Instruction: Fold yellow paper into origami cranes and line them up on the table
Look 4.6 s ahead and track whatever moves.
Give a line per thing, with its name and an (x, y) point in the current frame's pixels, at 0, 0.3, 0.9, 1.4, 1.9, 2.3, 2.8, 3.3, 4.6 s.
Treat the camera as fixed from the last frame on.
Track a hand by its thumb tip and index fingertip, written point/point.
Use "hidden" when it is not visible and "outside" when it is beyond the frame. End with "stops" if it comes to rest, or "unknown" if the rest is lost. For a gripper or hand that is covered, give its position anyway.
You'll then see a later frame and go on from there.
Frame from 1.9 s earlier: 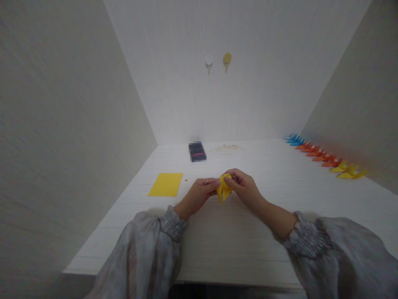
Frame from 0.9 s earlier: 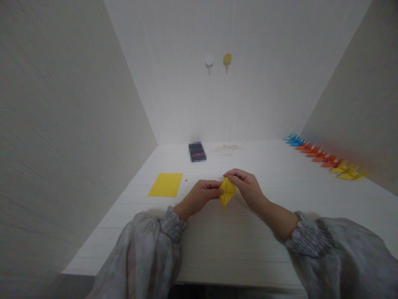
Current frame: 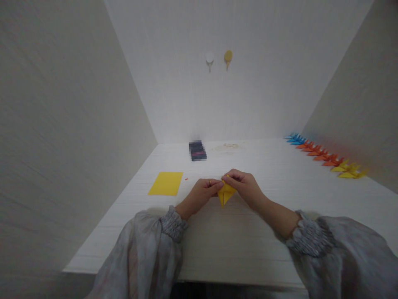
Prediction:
folded yellow origami paper: (226, 193) (226, 192) (226, 190) (225, 192) (226, 189) (225, 191) (224, 189) (225, 190) (221, 186)
left hand: (225, 184)/(231, 188) (226, 184)/(231, 188) (225, 185)/(229, 188) (224, 186)/(229, 189) (224, 191)/(231, 186) (224, 189)/(230, 185) (225, 190)/(228, 187) (225, 192)/(229, 189) (221, 186)/(224, 183)
right hand: (224, 178)/(224, 182) (225, 177)/(224, 182) (230, 171)/(223, 175) (223, 179)/(223, 182) (226, 175)/(224, 180) (224, 176)/(224, 181) (230, 173)/(224, 175) (227, 177)/(224, 178) (227, 172)/(224, 177)

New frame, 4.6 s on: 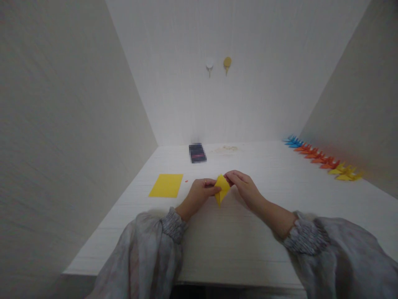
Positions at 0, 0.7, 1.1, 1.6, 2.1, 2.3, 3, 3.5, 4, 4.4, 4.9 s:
folded yellow origami paper: (222, 188) (221, 184) (219, 182) (217, 180) stops
left hand: (222, 188)/(224, 185) (223, 180)/(219, 181) (219, 177)/(218, 179) (214, 172)/(217, 177) (212, 170)/(215, 174) (212, 170)/(214, 176) (209, 169)/(210, 178) (214, 170)/(215, 177) (211, 168)/(213, 177) (213, 170)/(213, 172) (210, 168)/(211, 175)
right hand: (228, 175)/(224, 179) (223, 181)/(223, 182) (223, 184)/(221, 179) (222, 184)/(216, 174) (221, 186)/(213, 174) (221, 187)/(212, 174) (219, 192)/(210, 176) (220, 192)/(210, 177) (219, 192)/(209, 179) (219, 192)/(210, 177) (220, 191)/(212, 174)

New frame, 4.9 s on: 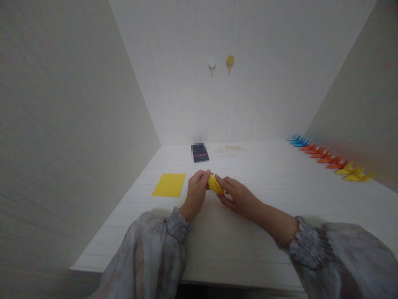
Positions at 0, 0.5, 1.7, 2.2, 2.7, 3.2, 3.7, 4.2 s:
folded yellow origami paper: (215, 184) (213, 185) (218, 188) (219, 190) (219, 194) (219, 195) (220, 193) (221, 192)
left hand: (210, 171)/(212, 178) (206, 170)/(211, 177) (215, 178)/(215, 180) (216, 182)/(218, 179) (220, 191)/(219, 179) (221, 192)/(220, 179) (222, 190)/(221, 177) (221, 185)/(222, 176)
right hand: (220, 194)/(213, 177) (220, 195)/(212, 177) (223, 185)/(220, 190) (223, 187)/(221, 188) (224, 190)/(220, 190) (223, 191)/(221, 192) (223, 189)/(223, 190) (224, 187)/(225, 189)

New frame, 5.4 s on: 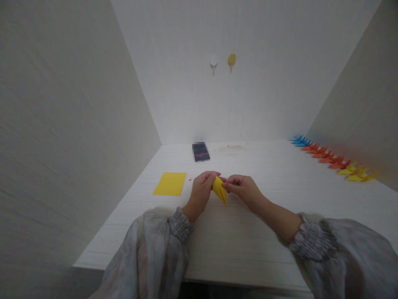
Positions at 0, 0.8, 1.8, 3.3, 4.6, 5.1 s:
folded yellow origami paper: (220, 189) (219, 187) (221, 180) (223, 183) stops
left hand: (217, 173)/(220, 174) (218, 173)/(217, 174) (219, 176)/(210, 174) (222, 182)/(220, 177) stops
right hand: (223, 185)/(226, 188) (222, 184)/(223, 189) (223, 182)/(222, 184) (233, 177)/(230, 176) (231, 176)/(229, 180) (231, 176)/(228, 180)

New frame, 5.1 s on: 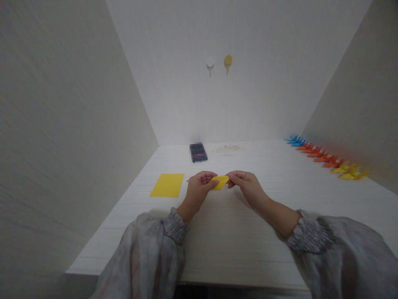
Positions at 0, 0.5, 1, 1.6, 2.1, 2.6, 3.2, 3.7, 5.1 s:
folded yellow origami paper: (220, 182) (219, 181) (221, 182) (222, 191) (221, 190) (221, 192) (222, 195) (223, 198) (218, 199)
left hand: (220, 181)/(216, 176) (218, 180)/(213, 175) (221, 181)/(213, 174) (225, 194)/(218, 181) (214, 197)/(215, 183) (215, 194)/(223, 191) (219, 214)/(226, 199) (215, 214)/(222, 202) (216, 196)/(220, 194)
right hand: (228, 174)/(226, 179) (229, 172)/(226, 179) (229, 175)/(229, 181) (223, 180)/(224, 184) (228, 181)/(227, 184) (227, 185)/(226, 185) (226, 212)/(217, 194) (243, 210)/(229, 196) (221, 197)/(221, 201)

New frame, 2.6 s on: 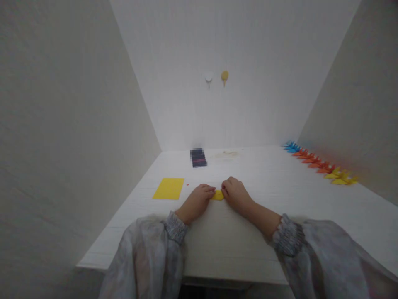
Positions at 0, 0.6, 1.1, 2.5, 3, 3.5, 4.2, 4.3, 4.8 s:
left hand: (212, 197)/(220, 194) (214, 214)/(221, 201) (210, 214)/(217, 203) (212, 198)/(216, 197) stops
right hand: (223, 188)/(222, 189) (221, 213)/(214, 196) (235, 210)/(223, 198) (217, 200)/(217, 203) (217, 197)/(217, 201) (217, 197)/(217, 200) (217, 196)/(217, 198) (218, 196)/(217, 198) (221, 196)/(218, 197)

